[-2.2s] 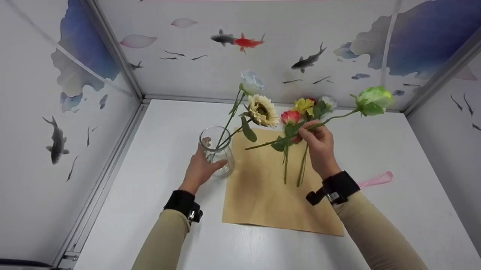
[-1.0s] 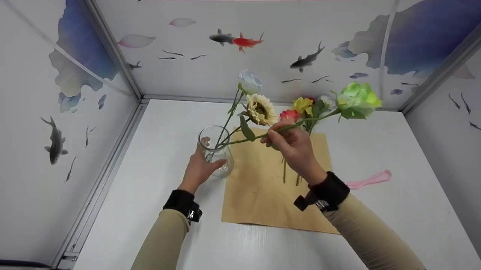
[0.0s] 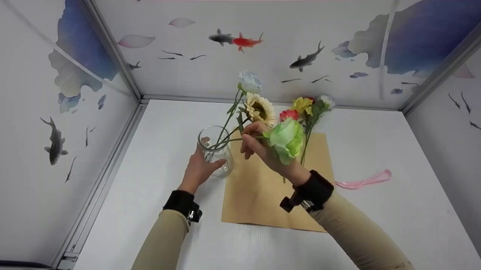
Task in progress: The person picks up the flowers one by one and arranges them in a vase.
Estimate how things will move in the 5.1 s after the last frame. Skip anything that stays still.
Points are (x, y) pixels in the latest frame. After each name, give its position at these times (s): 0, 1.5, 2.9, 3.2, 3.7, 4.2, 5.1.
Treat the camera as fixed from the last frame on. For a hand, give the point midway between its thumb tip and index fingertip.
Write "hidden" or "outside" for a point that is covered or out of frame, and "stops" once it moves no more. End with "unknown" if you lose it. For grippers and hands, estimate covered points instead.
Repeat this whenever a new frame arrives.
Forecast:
green rose: (269, 138) (252, 126) (248, 115) (247, 115) (247, 122) stops
right hand: (248, 139) (247, 127) (242, 119) (242, 124) (263, 135) (292, 143) (314, 153)

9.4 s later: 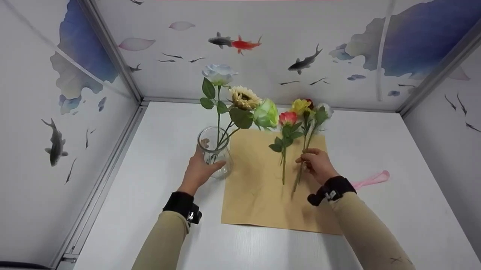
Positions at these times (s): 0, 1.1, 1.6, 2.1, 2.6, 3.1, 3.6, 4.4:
long-stemmed white and blue rose: (309, 140) (331, 121) (330, 114) (335, 110) (331, 111) (311, 107) (294, 118) (281, 136)
right hand: (305, 153) (306, 136) (295, 128) (285, 126) (270, 129) (256, 131) (243, 139) (234, 146)

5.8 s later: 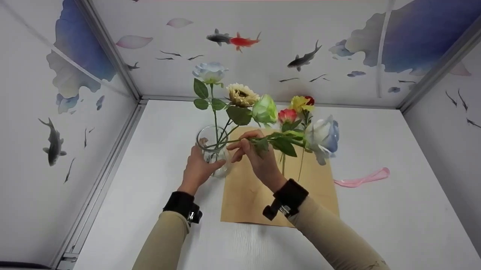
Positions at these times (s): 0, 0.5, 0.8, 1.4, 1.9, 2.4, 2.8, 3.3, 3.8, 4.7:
long-stemmed white and blue rose: (277, 138) (269, 136) (264, 137) (254, 141) (259, 129) (256, 114) (254, 108) (252, 105) (253, 127) (253, 127)
right hand: (244, 142) (239, 137) (235, 140) (229, 142) (233, 136) (234, 129) (234, 128) (235, 131) (264, 141) (306, 149)

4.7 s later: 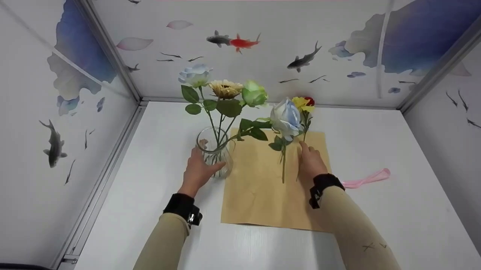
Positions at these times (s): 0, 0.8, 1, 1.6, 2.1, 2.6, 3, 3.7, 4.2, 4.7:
red carnation: (305, 132) (305, 132) (305, 132) (309, 133) (307, 132) (307, 131) (306, 131) (305, 131) (307, 129) (315, 122)
right hand: (305, 150) (301, 154) (300, 156) (305, 162) (306, 159) (305, 150) stops

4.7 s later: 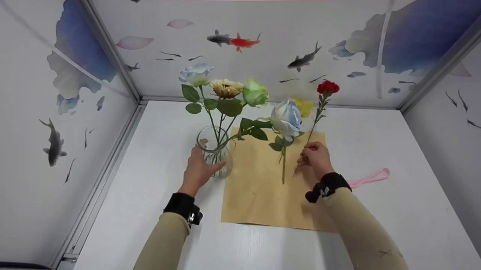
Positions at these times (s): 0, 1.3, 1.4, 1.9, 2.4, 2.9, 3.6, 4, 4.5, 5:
red carnation: (316, 121) (320, 108) (320, 107) (327, 99) (337, 98) (331, 94) (313, 81) (305, 89) (312, 98) (295, 106)
right hand: (307, 150) (297, 144) (296, 143) (292, 133) (287, 125) (276, 121) (262, 116) (253, 122) (252, 121) (243, 125)

